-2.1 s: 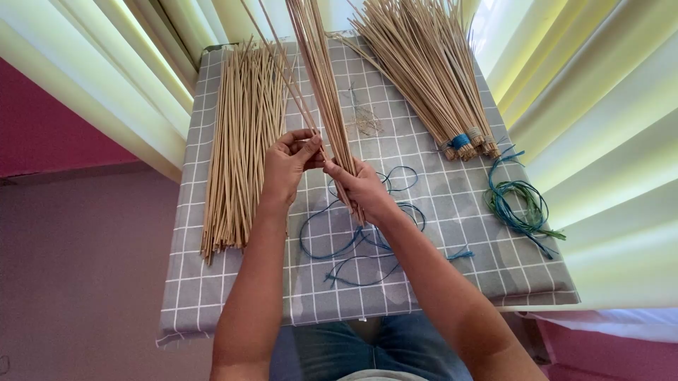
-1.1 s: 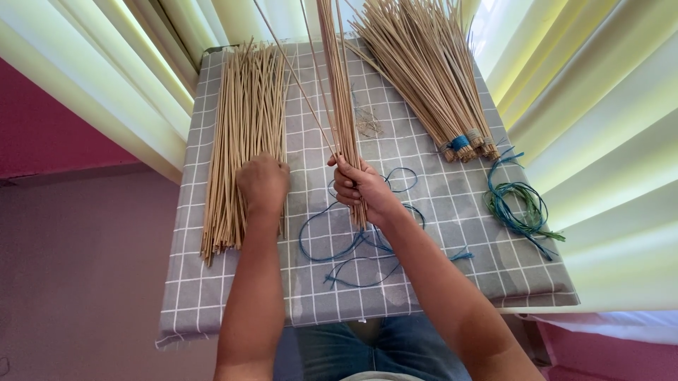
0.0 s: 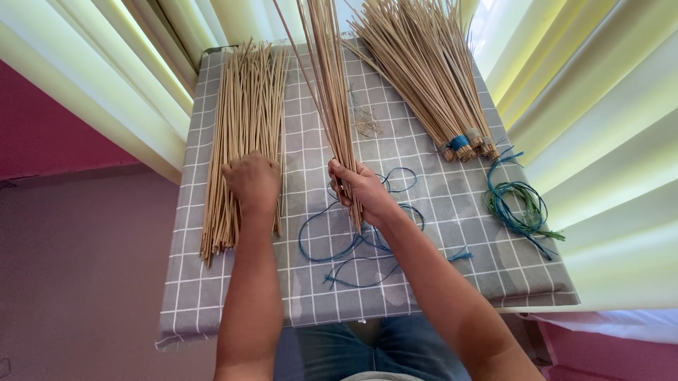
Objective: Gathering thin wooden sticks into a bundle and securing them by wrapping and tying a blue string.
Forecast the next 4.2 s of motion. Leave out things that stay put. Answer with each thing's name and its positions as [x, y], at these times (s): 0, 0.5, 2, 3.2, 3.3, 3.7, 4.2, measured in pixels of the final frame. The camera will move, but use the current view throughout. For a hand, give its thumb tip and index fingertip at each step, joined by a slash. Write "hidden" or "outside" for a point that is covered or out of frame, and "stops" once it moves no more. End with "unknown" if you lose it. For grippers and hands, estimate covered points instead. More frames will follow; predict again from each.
bundle of thin wooden sticks: [338, 111] [343, 112] [331, 113] [352, 112] [345, 113] stops
left hand: [274, 164]/[263, 168] [295, 145]/[299, 153] [326, 146]/[324, 157] [294, 148]/[296, 155] [307, 140]/[309, 143] [287, 152]/[278, 159] [278, 168]/[268, 173]

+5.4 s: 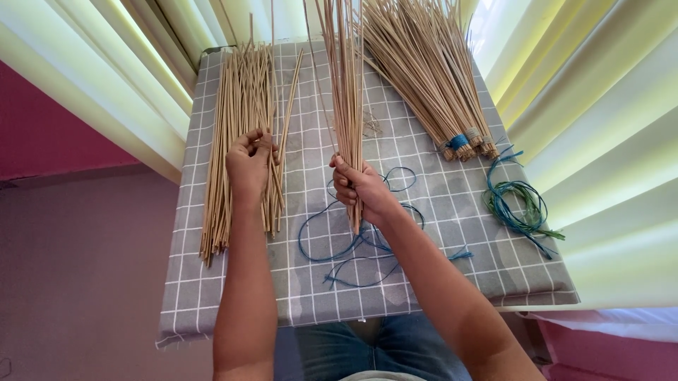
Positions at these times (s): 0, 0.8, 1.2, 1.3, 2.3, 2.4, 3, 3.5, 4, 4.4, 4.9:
pair of thin wooden sticks: [265, 119] [311, 114] [304, 113] [304, 114] [320, 112] [320, 114] hidden hidden hidden hidden hidden
thin wooden stick: hidden hidden hidden hidden hidden hidden [280, 133] [311, 119] [314, 128] [313, 127] hidden
left hand: [267, 134]/[265, 131] [325, 141]/[322, 137] [319, 140]/[316, 133] [321, 140]/[317, 133] [282, 157]/[275, 162] [287, 169]/[273, 167] [274, 153]/[271, 159] [332, 143]/[331, 145] [334, 168]/[317, 174] [321, 149]/[321, 161] [299, 138]/[296, 147]
right hand: [338, 156]/[332, 163] [331, 159]/[336, 167] [338, 154]/[337, 161] [337, 154]/[334, 162] [339, 153]/[328, 158] [340, 154]/[329, 159] [341, 152]/[332, 160] [335, 157]/[332, 159] [350, 148]/[335, 152] [349, 147]/[339, 153] [334, 157]/[337, 167]

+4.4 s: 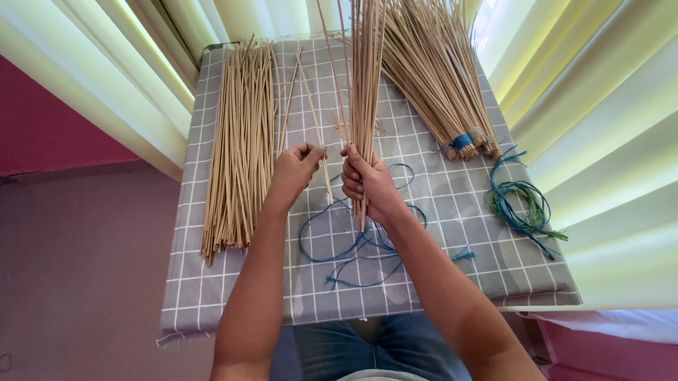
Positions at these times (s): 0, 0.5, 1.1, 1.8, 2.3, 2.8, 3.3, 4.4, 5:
bundle of thin wooden sticks: [362, 111] [350, 111] [353, 111] [343, 112] [352, 110] [359, 105] stops
thin wooden stick: [284, 132] [284, 132] [276, 132] [330, 132] [340, 124] hidden hidden hidden hidden
left hand: [323, 147]/[323, 159] [301, 135]/[298, 145] [275, 157]/[270, 162] [327, 137]/[330, 144] [297, 131]/[290, 134] [279, 91]/[279, 95] [305, 76]/[302, 80] outside [276, 143]/[268, 152]
right hand: [352, 146]/[341, 151] [337, 155]/[339, 166] [338, 153]/[337, 162] [331, 158]/[338, 169] [336, 155]/[332, 164] [339, 154]/[337, 164] [340, 154]/[336, 164] [355, 149]/[331, 153] [340, 154]/[334, 166]

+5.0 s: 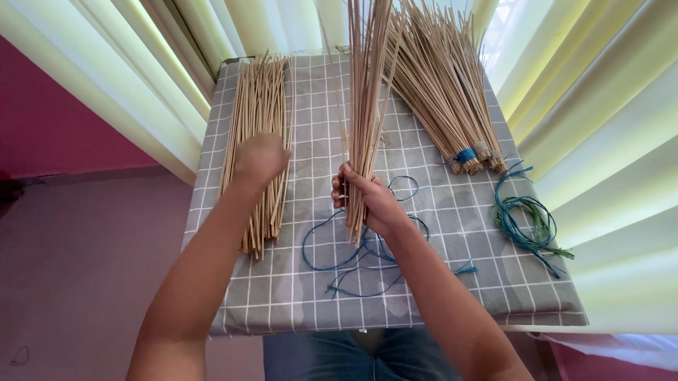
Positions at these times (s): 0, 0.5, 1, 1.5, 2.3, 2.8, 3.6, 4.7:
bundle of thin wooden sticks: [364, 119] [365, 120] [365, 120] [372, 121] [357, 122] [362, 123] [367, 123] [350, 125]
pair of thin wooden sticks: hidden hidden hidden [275, 125] [335, 129] [344, 130] hidden hidden
left hand: [284, 153]/[276, 161] [285, 186]/[279, 191] [283, 176]/[274, 181] [273, 164]/[275, 157] [341, 184]/[340, 188] [288, 179]/[281, 183] [283, 168]/[279, 182] [291, 164]/[285, 167]

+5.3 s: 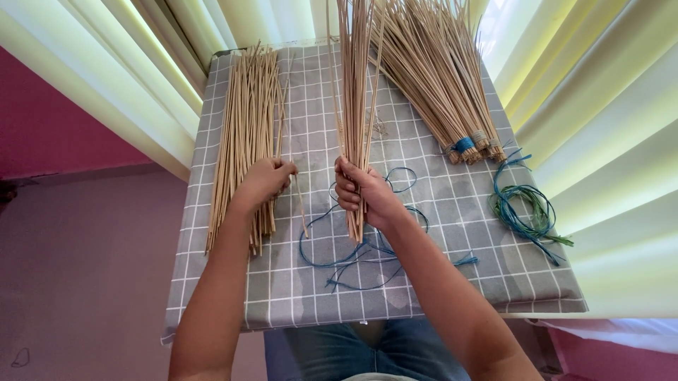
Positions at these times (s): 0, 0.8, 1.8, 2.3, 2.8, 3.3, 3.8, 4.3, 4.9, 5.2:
bundle of thin wooden sticks: [355, 116] [342, 116] [334, 118] [337, 115] [337, 115] [336, 115] [341, 115] [354, 115] [339, 116] [352, 113]
thin wooden stick: hidden [288, 148] [321, 143] [328, 140] [327, 140] [326, 140] [328, 139] hidden hidden hidden
left hand: [295, 168]/[292, 178] [302, 158]/[290, 167] [321, 147]/[323, 153] [212, 146]/[209, 148] [219, 151]/[215, 152] [223, 149]/[223, 149] [224, 146]/[225, 145] [269, 123]/[268, 126] [286, 131]/[280, 140] [273, 165]/[270, 172]
right hand: [342, 157]/[336, 169] [333, 161]/[338, 180] [323, 171]/[330, 180] [330, 169]/[331, 176] [330, 171]/[331, 175] [329, 172]/[330, 176] [328, 170]/[330, 174] [337, 161]/[332, 165] stops

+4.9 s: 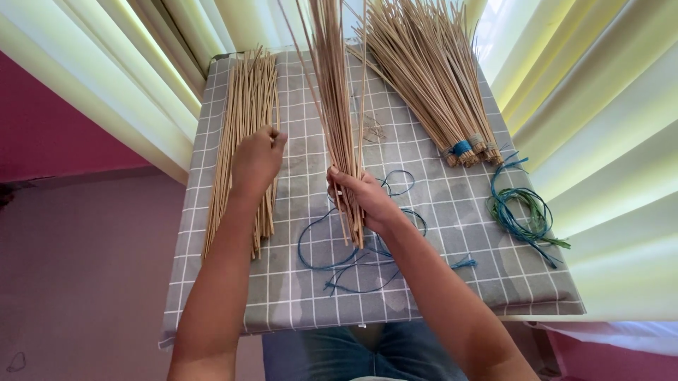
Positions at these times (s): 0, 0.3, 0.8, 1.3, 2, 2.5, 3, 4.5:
bundle of thin wooden sticks: [338, 119] [351, 116] [355, 117] [337, 117] [337, 116] [338, 116] [339, 116] [335, 123]
thin wooden stick: hidden [278, 141] [303, 141] [330, 147] hidden hidden hidden hidden
left hand: [285, 134]/[279, 143] [272, 168]/[269, 175] [301, 150]/[300, 159] [306, 152]/[303, 156] [259, 163]/[250, 163] [255, 156]/[253, 158] [258, 153]/[242, 134] [312, 109]/[318, 118]

